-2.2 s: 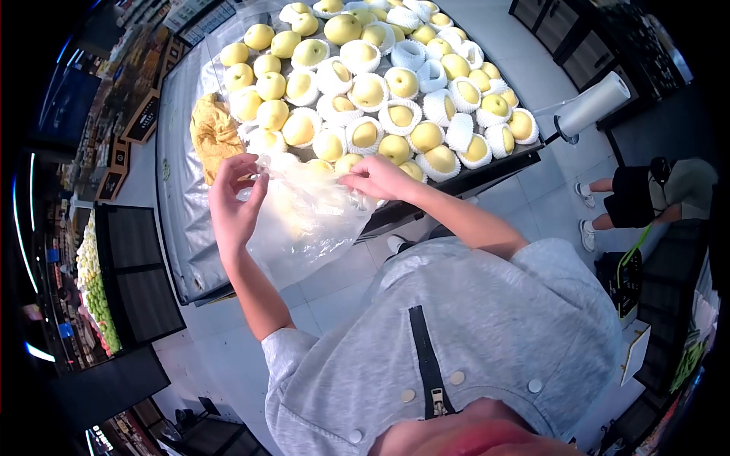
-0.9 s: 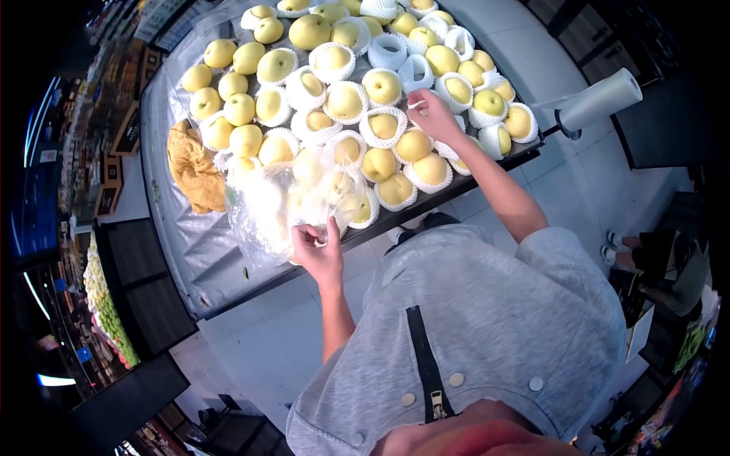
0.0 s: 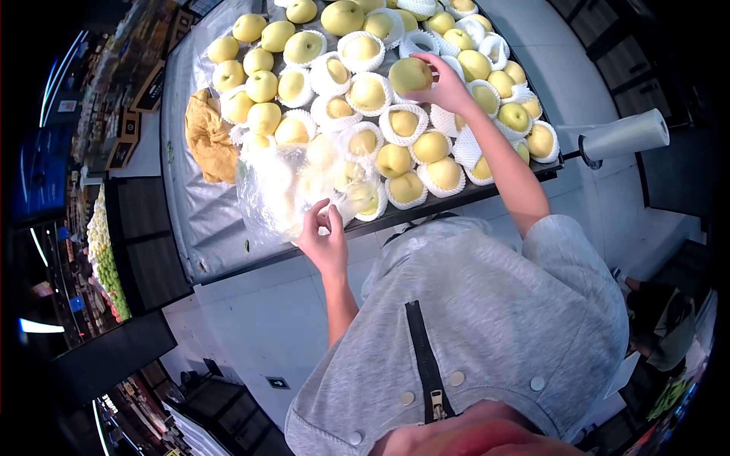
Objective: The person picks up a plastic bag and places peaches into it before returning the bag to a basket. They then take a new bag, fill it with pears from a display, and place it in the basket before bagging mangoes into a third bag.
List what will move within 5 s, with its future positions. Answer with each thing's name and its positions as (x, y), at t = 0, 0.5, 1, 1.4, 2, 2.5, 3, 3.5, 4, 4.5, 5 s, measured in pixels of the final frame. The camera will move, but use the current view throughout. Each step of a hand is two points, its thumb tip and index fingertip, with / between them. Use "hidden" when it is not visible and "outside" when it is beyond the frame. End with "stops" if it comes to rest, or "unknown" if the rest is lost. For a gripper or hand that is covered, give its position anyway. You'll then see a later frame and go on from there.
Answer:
clear plastic bag: (302, 188) (308, 183) (286, 204) (301, 230) (303, 211) (305, 218) (311, 218) (323, 217) (329, 214) (332, 219) (324, 226)
yellow pear: (409, 76) (461, 84) (317, 186) (283, 223) hidden hidden hidden hidden hidden hidden hidden
yellow pear: (362, 49) (362, 49) (362, 49) (362, 49) (362, 49) (346, 53) (359, 52) (376, 13) (407, 55) (398, 68) (365, 84)
white foam net sleeve: (360, 59) (360, 59) (360, 59) (360, 59) (360, 59) (357, 54) (355, 57) (347, 18) (356, 151) stops
left hand: (331, 209)/(328, 203) (336, 197)/(331, 192) (366, 199)/(359, 195) (358, 214)/(354, 209) (298, 188)/(301, 186) (316, 197)/(317, 193) (325, 195)/(328, 191) (340, 196)/(341, 193) (353, 201)/(353, 199) (353, 206)/(353, 203) (337, 208)/(339, 204)
right hand: (409, 94)/(409, 60) (503, 68)/(437, 66) (331, 208)/(318, 185) (362, 222)/(346, 202) (454, 34)/(450, 36) (333, 60)/(339, 47) (355, 64)/(356, 38) (358, 17)/(367, 6) (395, 71)/(405, 37) (422, 37)/(371, 51) (347, 121)/(378, 46)

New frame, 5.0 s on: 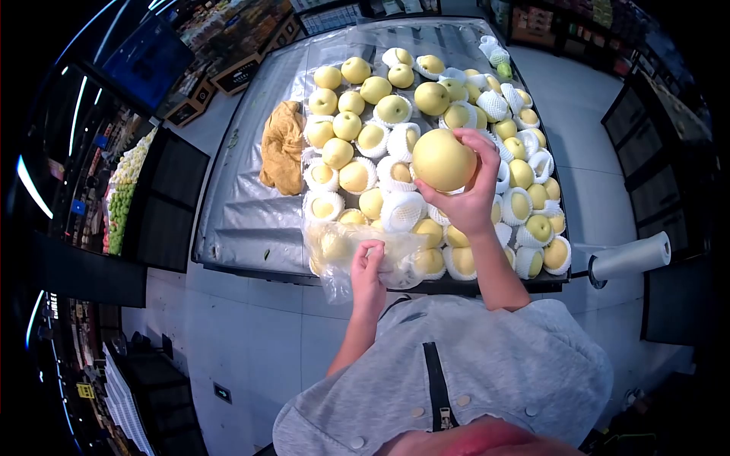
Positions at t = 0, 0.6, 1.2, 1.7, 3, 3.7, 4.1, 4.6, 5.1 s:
clear plastic bag: (360, 258) (338, 250) (313, 257) (328, 267) (350, 234) (369, 236) (367, 236) (367, 236) (363, 245)
yellow pear: (444, 160) (410, 240) (345, 241) (302, 266) hidden hidden hidden hidden hidden
large yellow pear: (431, 98) (431, 98) (431, 98) (431, 98) (431, 98) (431, 98) (427, 96) (427, 90) (498, 148)
left hand: (378, 247)/(380, 245) (347, 233)/(351, 234) (353, 260)/(349, 259) (383, 276)/(384, 275) (340, 239)/(324, 221) (363, 236)/(359, 245) (359, 241)/(361, 250) (363, 233)/(365, 248) (365, 241)/(368, 256)
right hand: (422, 180)/(465, 137) (420, 232)/(407, 215) (347, 252)/(351, 235) (328, 284)/(328, 265) (360, 251)/(355, 249) (393, 233)/(390, 228) (424, 107)/(431, 80) (427, 90)/(435, 77) (530, 151)/(489, 125)

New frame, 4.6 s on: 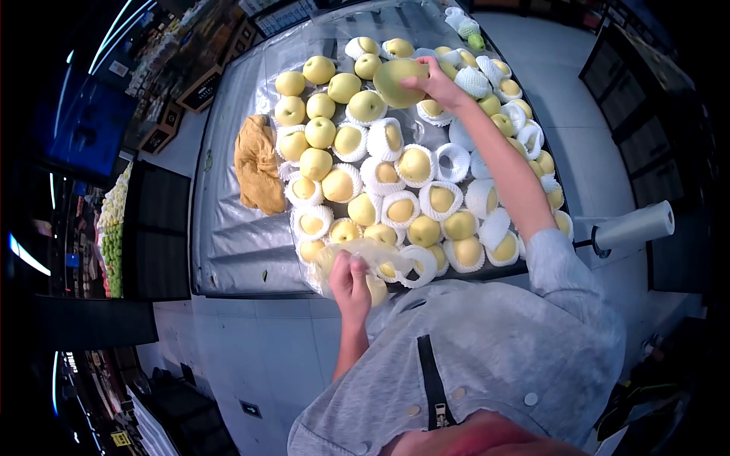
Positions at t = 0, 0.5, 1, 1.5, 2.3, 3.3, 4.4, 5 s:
clear plastic bag: (363, 260) (360, 270) (356, 274) (358, 275) (355, 268) (349, 275) (334, 296) (326, 294)
large yellow pear: (400, 82) (491, 141) (424, 174) (417, 151) (454, 123) (411, 147) (348, 266) (325, 288)
left hand: (358, 259)/(363, 271) (362, 266)/(367, 279) (361, 270)/(370, 280) (350, 268)/(360, 282) (350, 259)/(358, 275) (347, 268)/(355, 283) (334, 314)/(333, 308) (363, 320)/(354, 314)
right hand: (401, 84)/(407, 65) (526, 141)/(478, 118) (463, 156)/(421, 158) (407, 175)/(423, 152) (510, 145)/(437, 122) (415, 180)/(412, 126) (345, 247)/(337, 255) (342, 297)/(328, 281)

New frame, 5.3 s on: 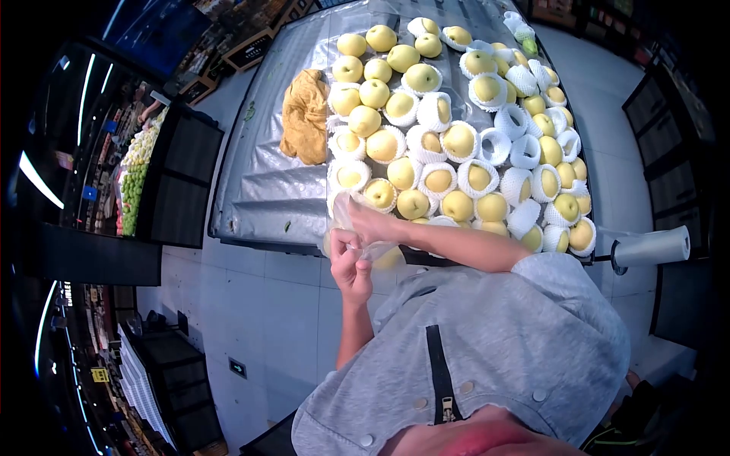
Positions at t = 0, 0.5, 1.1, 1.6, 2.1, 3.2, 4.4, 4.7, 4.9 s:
clear plastic bag: (363, 237) (341, 221) (344, 194) (371, 203) (378, 193) (393, 199) stops
yellow pear: (403, 58) (403, 58) (403, 58) (403, 58) (398, 57) (470, 85) (452, 117) (445, 120) (438, 129)
left hand: (368, 265)/(364, 260) (302, 262)/(313, 252) (266, 221)/(286, 211) (311, 231)/(332, 231) (334, 231)/(352, 238) (345, 230)/(363, 233) stops
right hand: (347, 236)/(343, 208) (342, 207)/(334, 171) (358, 140)/(366, 143) (389, 167)/(390, 167) (398, 72)/(400, 44) (493, 79)/(446, 71) (485, 103)/(445, 96) (477, 106)/(441, 101) (466, 113)/(430, 109)

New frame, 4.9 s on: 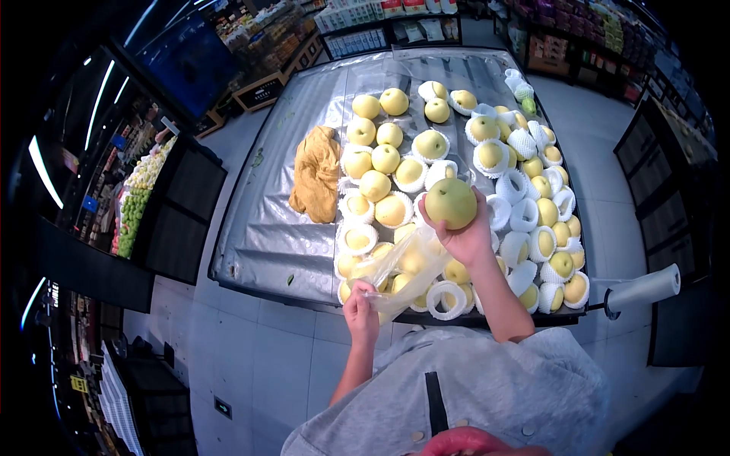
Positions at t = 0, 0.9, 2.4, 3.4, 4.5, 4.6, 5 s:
clear plastic bag: (401, 269) (412, 273) (373, 281) (433, 279) (441, 277) (442, 278) (437, 281)
yellow pear: (451, 204) (470, 242) hidden hidden hidden hidden hidden
yellow pear: (546, 212) (546, 212) (546, 212) (546, 212) (557, 199) (562, 195) (560, 184)
left hand: (360, 296)/(372, 303) (374, 303)/(383, 302) (371, 324)/(354, 320) (381, 299)/(385, 291) (388, 292)/(391, 290) (389, 293)/(392, 292) (384, 300)/(388, 297)
right hand: (476, 188)/(444, 185) (482, 220)/(450, 225) (356, 301)/(350, 290) (426, 305)/(413, 293) (544, 205)/(564, 186) (552, 196)/(572, 187) (580, 187)/(547, 168)

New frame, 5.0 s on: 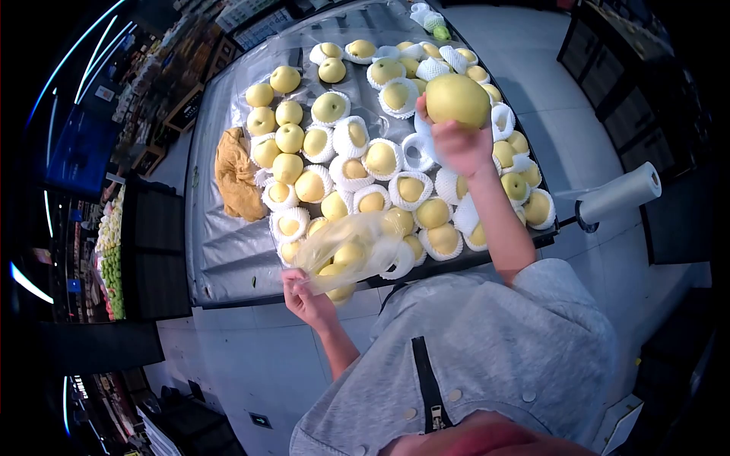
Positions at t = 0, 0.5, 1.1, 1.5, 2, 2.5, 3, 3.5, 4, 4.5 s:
clear plastic bag: (348, 251) (336, 259) (330, 266) (333, 266) (333, 266) (332, 261) (330, 266) stops
yellow pear: (457, 103) (379, 121) (366, 151) (343, 171) (351, 172) (339, 173) (346, 183) (336, 201) (369, 162) (341, 205)
left hand: (294, 287)/(306, 281) (290, 290)/(300, 286) (292, 293)/(302, 288) (297, 295)/(309, 294) (296, 293)/(307, 294) (297, 289)/(308, 292) (297, 292)/(308, 296) stops
right hand: (488, 98)/(435, 90) (365, 143)/(399, 93) (419, 133)/(342, 143) (388, 146)/(324, 158) (391, 147)/(326, 169) (339, 195)/(358, 136) (335, 219)/(365, 153) (339, 228)/(331, 178) (401, 131)/(366, 148) (359, 210)/(348, 156)

